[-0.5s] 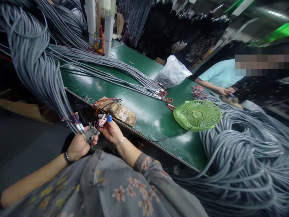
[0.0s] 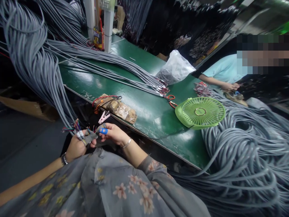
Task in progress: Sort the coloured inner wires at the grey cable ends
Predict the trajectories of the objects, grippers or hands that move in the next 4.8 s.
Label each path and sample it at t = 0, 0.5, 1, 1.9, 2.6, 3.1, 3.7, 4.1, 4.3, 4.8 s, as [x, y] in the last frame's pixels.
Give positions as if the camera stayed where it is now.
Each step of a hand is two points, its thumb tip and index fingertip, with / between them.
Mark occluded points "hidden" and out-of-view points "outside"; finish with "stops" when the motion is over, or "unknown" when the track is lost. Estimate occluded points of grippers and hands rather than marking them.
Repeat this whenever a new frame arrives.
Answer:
bunch of grey cable ends with coloured wires: [79, 134] [76, 131] [78, 126] [75, 127] [77, 129] [78, 127] [80, 129] [77, 132] [76, 131] [79, 138]
left hand: [98, 138]/[94, 139] [96, 133]/[91, 134] [99, 128]/[94, 129] [97, 128]/[92, 129] [97, 130]/[93, 131] [99, 125]/[92, 129] [99, 128]/[93, 130] [96, 131]/[90, 133] [94, 128]/[90, 131] [98, 137]/[93, 137]
right hand: [98, 131]/[99, 132] [95, 133]/[99, 132] [106, 107]/[99, 116] [108, 110]/[101, 119] [110, 109]/[103, 119] [108, 112]/[103, 120] [106, 109]/[100, 116] [112, 111]/[106, 120] [115, 116]/[110, 122] [125, 126]/[123, 129]

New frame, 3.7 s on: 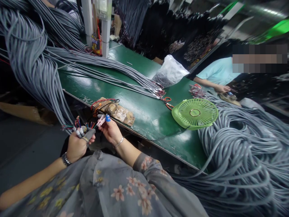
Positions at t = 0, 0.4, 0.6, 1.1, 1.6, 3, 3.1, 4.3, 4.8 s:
bunch of grey cable ends with coloured wires: [79, 132] [76, 136] [75, 134] [78, 141] [80, 146] [77, 155] [78, 153] [84, 135] [85, 137]
left hand: [98, 130]/[92, 133] [94, 134]/[89, 137] [93, 131]/[89, 134] [97, 140]/[92, 140] [97, 156]/[97, 143] [91, 153]/[85, 163] [91, 152]/[88, 159] [100, 139]/[93, 144] [100, 139]/[94, 143]
right hand: [104, 112]/[99, 119] [110, 114]/[105, 123] [114, 119]/[109, 124] [124, 128]/[121, 131] [98, 151]/[98, 143] [90, 146]/[94, 144] [90, 147]/[94, 144] [96, 131]/[100, 133] [96, 134]/[100, 136]

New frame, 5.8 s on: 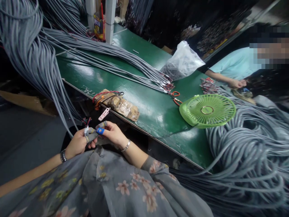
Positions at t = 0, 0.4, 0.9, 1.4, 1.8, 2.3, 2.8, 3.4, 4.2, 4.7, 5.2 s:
bunch of grey cable ends with coloured wires: [86, 131] [86, 130] [83, 129] [84, 131] [82, 129] [82, 122] [88, 121] [84, 121] [86, 121] [96, 138] [95, 135]
left hand: [102, 135]/[95, 138] [100, 134]/[95, 137] [99, 132]/[93, 136] [99, 132]/[94, 136] [98, 133]/[91, 137] [95, 127]/[91, 130] [100, 127]/[94, 131] [95, 128]/[92, 131] [97, 126]/[94, 131] [102, 144]/[101, 145] [102, 141]/[96, 143]
right hand: [94, 131]/[99, 129] [94, 128]/[101, 130] [108, 116]/[107, 123] [93, 127]/[100, 129] [107, 113]/[106, 122] [106, 108]/[105, 118] [106, 103]/[101, 112] [108, 107]/[103, 116] [106, 105]/[102, 115] [97, 137]/[106, 140] [110, 126]/[115, 132]

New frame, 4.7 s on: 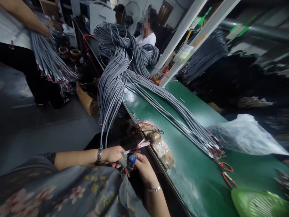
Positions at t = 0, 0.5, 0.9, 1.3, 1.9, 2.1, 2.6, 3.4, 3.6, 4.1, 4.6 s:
bunch of grey cable ends with coloured wires: [124, 156] [124, 153] [124, 148] [124, 141] [128, 137] [128, 139] [125, 141] [127, 140] stops
left hand: [126, 166]/[125, 166] [128, 163]/[122, 161] [130, 158]/[123, 156] [133, 149]/[125, 151] [136, 148]/[128, 148] [137, 151]/[129, 150] [135, 153]/[126, 152] [137, 153]/[130, 152] [137, 152]/[130, 151] [138, 151]/[131, 150] [140, 153]/[130, 153]
right hand: [129, 157]/[130, 165] [141, 153]/[139, 161] [151, 148]/[138, 149] [149, 143]/[139, 146] [146, 134]/[137, 138] stops

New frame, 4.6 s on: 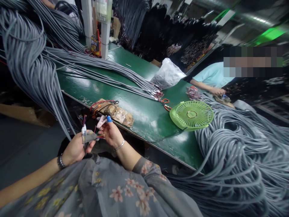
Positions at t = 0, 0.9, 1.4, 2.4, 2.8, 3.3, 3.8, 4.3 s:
bunch of grey cable ends with coloured wires: [84, 131] [83, 130] [80, 132] [76, 132] [80, 130] [80, 132] [83, 136] [97, 142]
left hand: [99, 135]/[93, 140] [98, 134]/[92, 138] [95, 137]/[91, 141] [93, 137]/[87, 140] [96, 134]/[90, 136] [94, 136]/[90, 139] [97, 138]/[91, 141] [107, 145]/[101, 148]
right hand: [105, 113]/[99, 121] [102, 115]/[99, 122] [103, 113]/[100, 122] [102, 115]/[99, 121] [104, 115]/[98, 122] [106, 113]/[100, 123] [96, 133]/[100, 135] [98, 143]/[101, 145]

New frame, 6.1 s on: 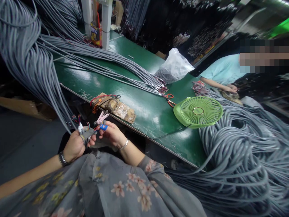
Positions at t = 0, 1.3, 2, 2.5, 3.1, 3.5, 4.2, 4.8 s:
right hand: [96, 126]/[98, 127] [94, 132]/[98, 132] [106, 113]/[103, 121] [104, 107]/[101, 115] [103, 111]/[100, 118] [104, 109]/[101, 117] [103, 110]/[99, 116] [92, 129]/[97, 128]

